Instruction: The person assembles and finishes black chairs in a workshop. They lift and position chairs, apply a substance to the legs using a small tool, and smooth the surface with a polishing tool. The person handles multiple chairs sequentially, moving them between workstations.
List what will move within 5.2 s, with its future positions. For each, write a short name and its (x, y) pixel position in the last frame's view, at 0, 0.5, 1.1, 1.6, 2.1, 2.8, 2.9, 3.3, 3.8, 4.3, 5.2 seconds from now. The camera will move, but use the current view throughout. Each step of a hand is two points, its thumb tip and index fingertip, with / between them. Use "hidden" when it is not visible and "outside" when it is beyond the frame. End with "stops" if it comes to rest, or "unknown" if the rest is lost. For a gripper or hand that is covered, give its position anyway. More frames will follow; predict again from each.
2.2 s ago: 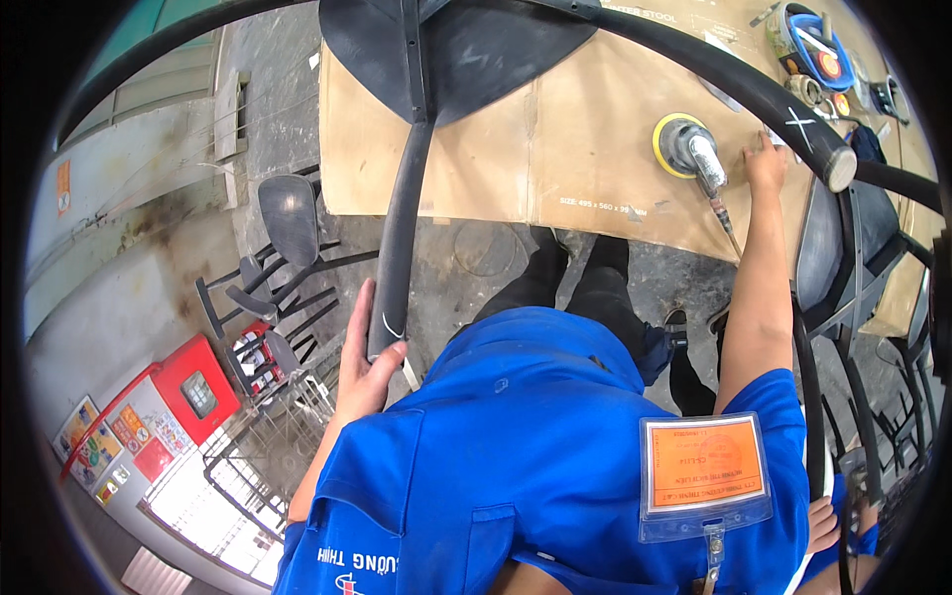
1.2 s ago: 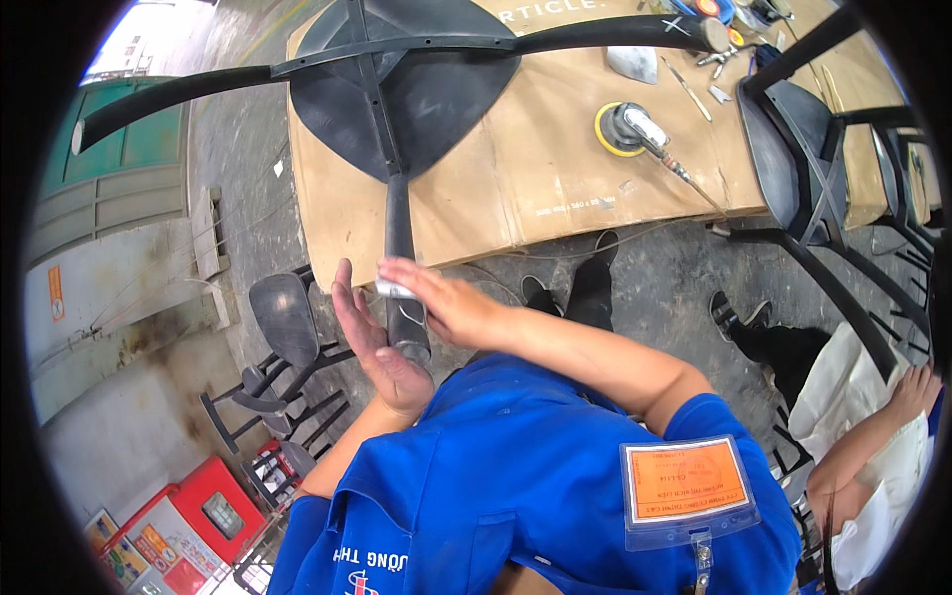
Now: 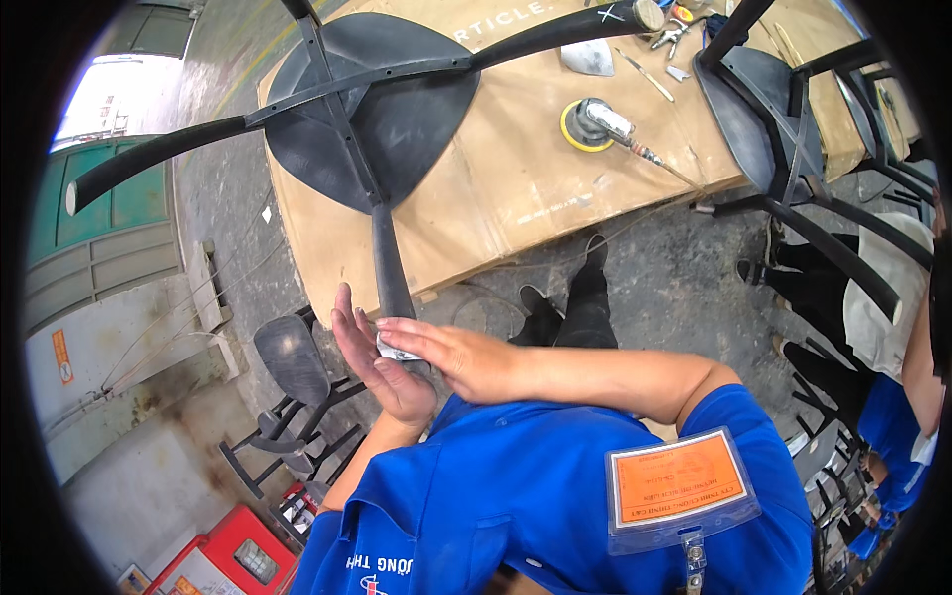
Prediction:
folded white sandpaper piece: (394, 348) (379, 318) (396, 326) (389, 333) (400, 331) (407, 309) (420, 299) (405, 346) (411, 320) (507, 230) (619, 92)
left hand: (375, 360)/(326, 311) (376, 364)/(319, 320) (374, 364)/(319, 317) (377, 361)/(322, 312) (376, 364)/(320, 313) (379, 362)/(321, 311) (379, 361)/(319, 311) (380, 354)/(324, 307) (388, 345)/(330, 303) (406, 330)/(374, 287) (365, 347)/(354, 331)
right hand: (433, 359)/(381, 331) (427, 332)/(380, 317) (454, 355)/(388, 312) (448, 354)/(385, 308) (461, 365)/(401, 322) (455, 340)/(399, 304) (450, 332)/(403, 290) (428, 356)/(394, 325) (434, 348)/(400, 317) (518, 248)/(506, 217) (637, 79)/(636, 72)

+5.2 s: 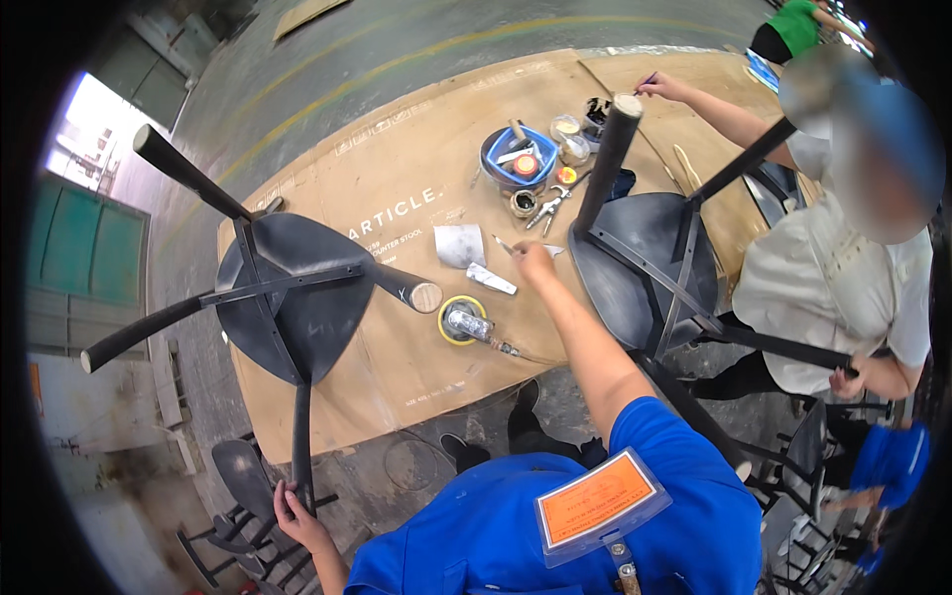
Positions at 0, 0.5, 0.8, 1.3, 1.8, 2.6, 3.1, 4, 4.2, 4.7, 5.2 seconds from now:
black wooden chair: (647, 271) (647, 271) (647, 271) (647, 271) (647, 271) (647, 271) (647, 271) (671, 266) (673, 279) (698, 339) (674, 464)
left hand: (287, 493)/(280, 481) (285, 502)/(281, 490) (284, 505)/(280, 492) (286, 506)/(280, 496) (289, 508)/(277, 502) (303, 474)/(283, 468) (577, 455)/(602, 426) (742, 377)/(739, 368) (799, 348)/(795, 337) (901, 389)/(899, 374) unknown
right hand: (510, 259)/(512, 250) (548, 185)/(554, 180) (572, 164)/(584, 159) (572, 160)/(581, 160) (572, 148)/(586, 147) (553, 218)/(561, 204) (597, 457)/(600, 454) (604, 527)/(606, 527) (603, 516)/(605, 516) (641, 499)/(629, 495) (621, 588)/(617, 562)

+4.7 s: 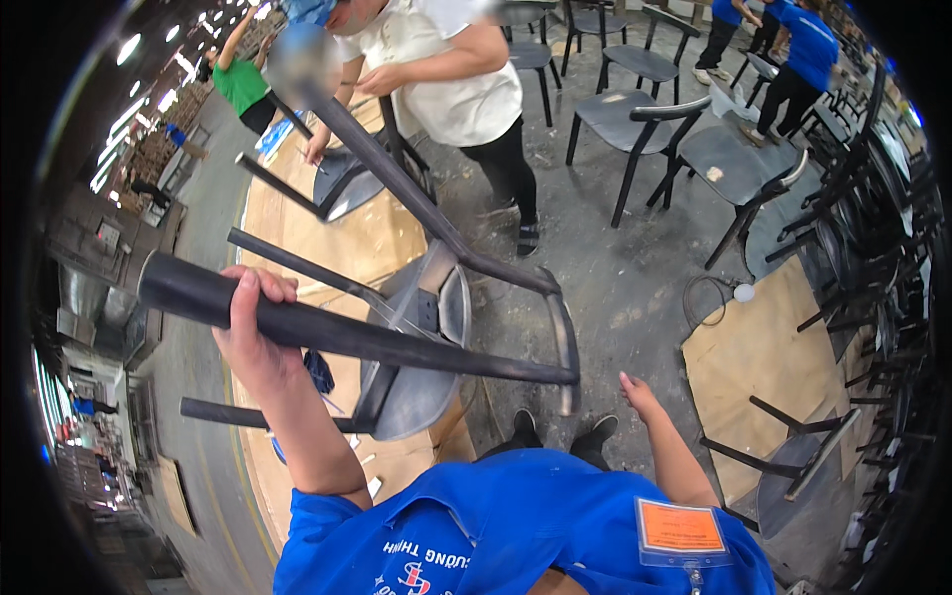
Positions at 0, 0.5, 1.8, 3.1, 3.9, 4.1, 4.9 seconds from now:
black wooden chair: (416, 345) (589, 351) (743, 28) (483, 15) (453, 10) (453, 7) (432, 17)
left hand: (248, 277)/(250, 272) (624, 162)/(606, 156) (620, 30)/(633, 44) (474, 97)/(485, 94) (460, 80)/(469, 76) (460, 80)/(470, 76) (457, 70)/(467, 66)
right hand: (619, 376)/(621, 380) (734, 392)/(702, 394) unknown

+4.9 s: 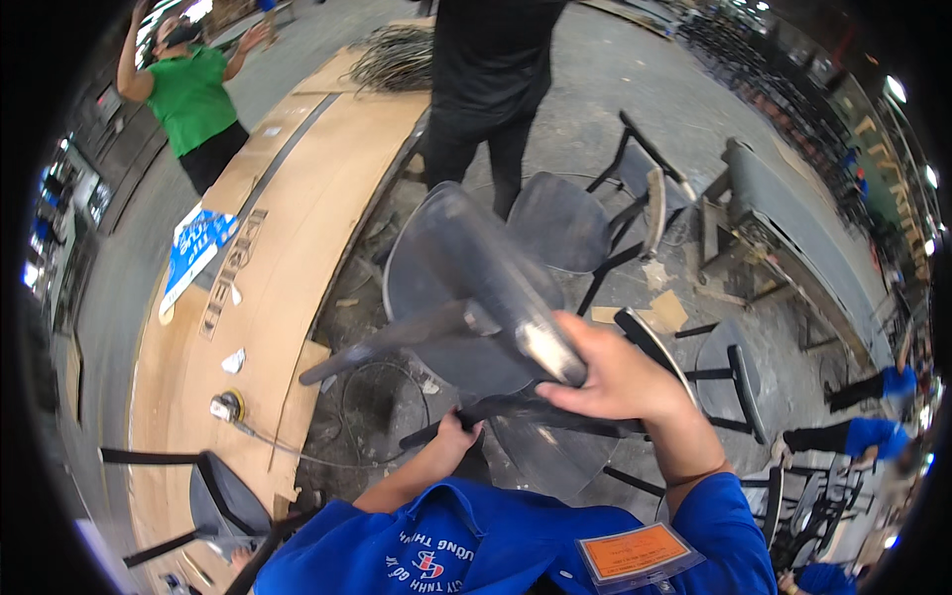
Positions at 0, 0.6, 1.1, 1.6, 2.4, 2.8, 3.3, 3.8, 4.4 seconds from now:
black wooden chair: (469, 297) (468, 263) (458, 297) (444, 309) (452, 318) hidden hidden hidden hidden
left hand: (447, 405)/(469, 403) (460, 364)/(478, 362) (415, 366)/(439, 366) (344, 385)/(376, 382) (465, 390)/(451, 390) (593, 498)/(581, 489) (595, 589)/(591, 580) outside outside
right hand: (545, 388)/(536, 317) (466, 341)/(448, 291) (379, 351)/(371, 334) (485, 355)/(496, 332) (543, 544)/(542, 546) outside outside outside outside

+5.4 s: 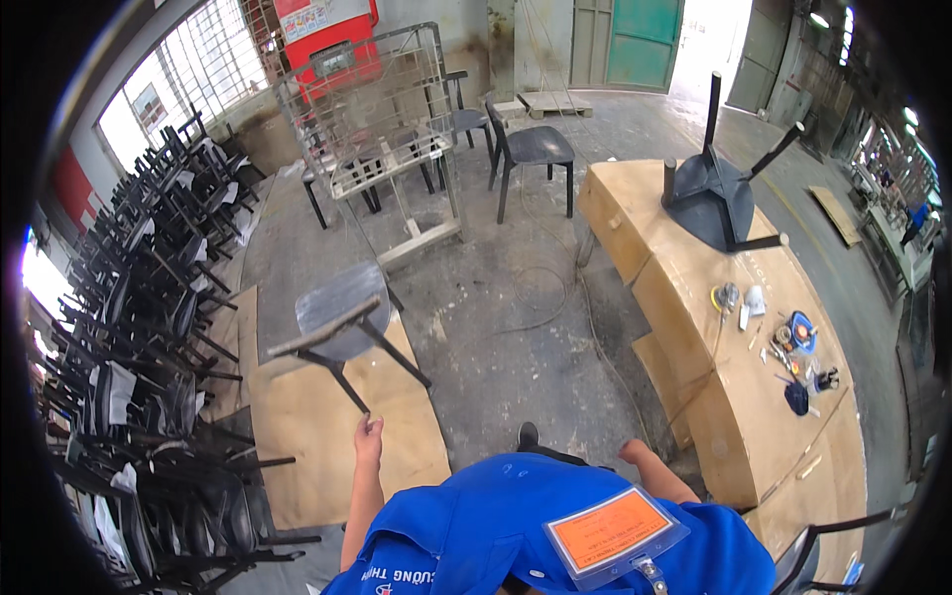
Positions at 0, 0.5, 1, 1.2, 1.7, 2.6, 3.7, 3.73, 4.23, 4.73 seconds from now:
black wooden chair: (538, 146) (538, 146) (538, 146) (538, 146) (538, 146) (564, 141) (586, 110) (588, 110) (637, 80) (726, 140)
left hand: (382, 421)/(369, 417) (372, 319)/(380, 327) (474, 231)/(478, 239) (496, 193)/(497, 202) (498, 123)/(486, 130) (548, 117)/(533, 118) (564, 49)/(565, 52) (566, 47)/(568, 49) outside outside
right hand: (614, 456)/(620, 453) (584, 366)/(588, 366) (582, 380)/(588, 385) (583, 348)/(588, 351) (584, 221)/(585, 225) (535, 106)/(542, 111) (605, 115)/(611, 120) (601, 122)/(608, 127) (553, 166)/(573, 170) (535, 213)/(548, 230)

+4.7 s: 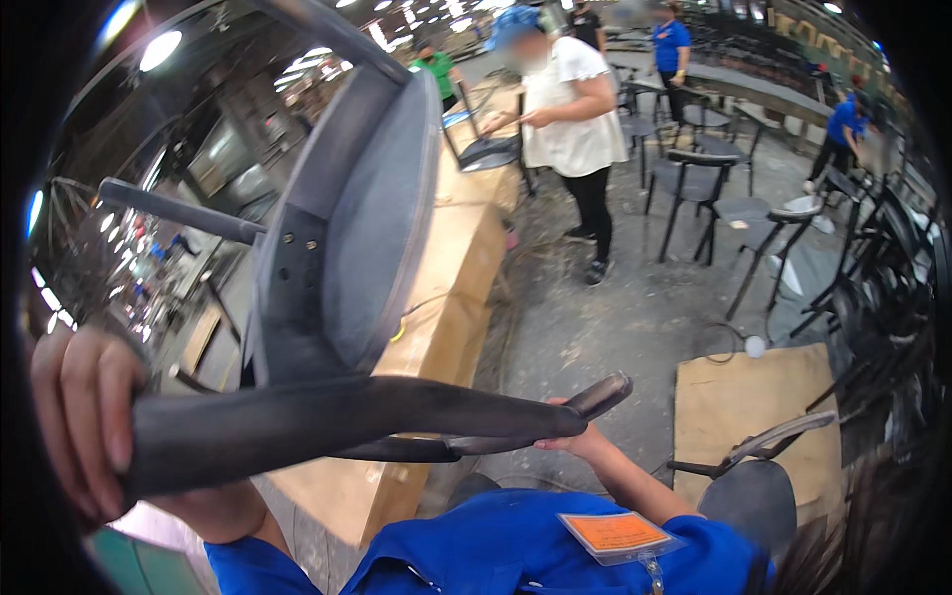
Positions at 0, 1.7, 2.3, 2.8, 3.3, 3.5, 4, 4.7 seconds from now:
black wooden chair: (350, 231) (456, 239) (462, 210) (462, 223) (452, 231) (451, 235) stops
right hand: (534, 445)/(538, 413) (534, 249)/(541, 263) (500, 158)/(503, 155) (511, 157)/(514, 153) (505, 176)/(508, 173) (504, 182)/(505, 179) (504, 201)/(518, 193) (531, 279)/(531, 276)

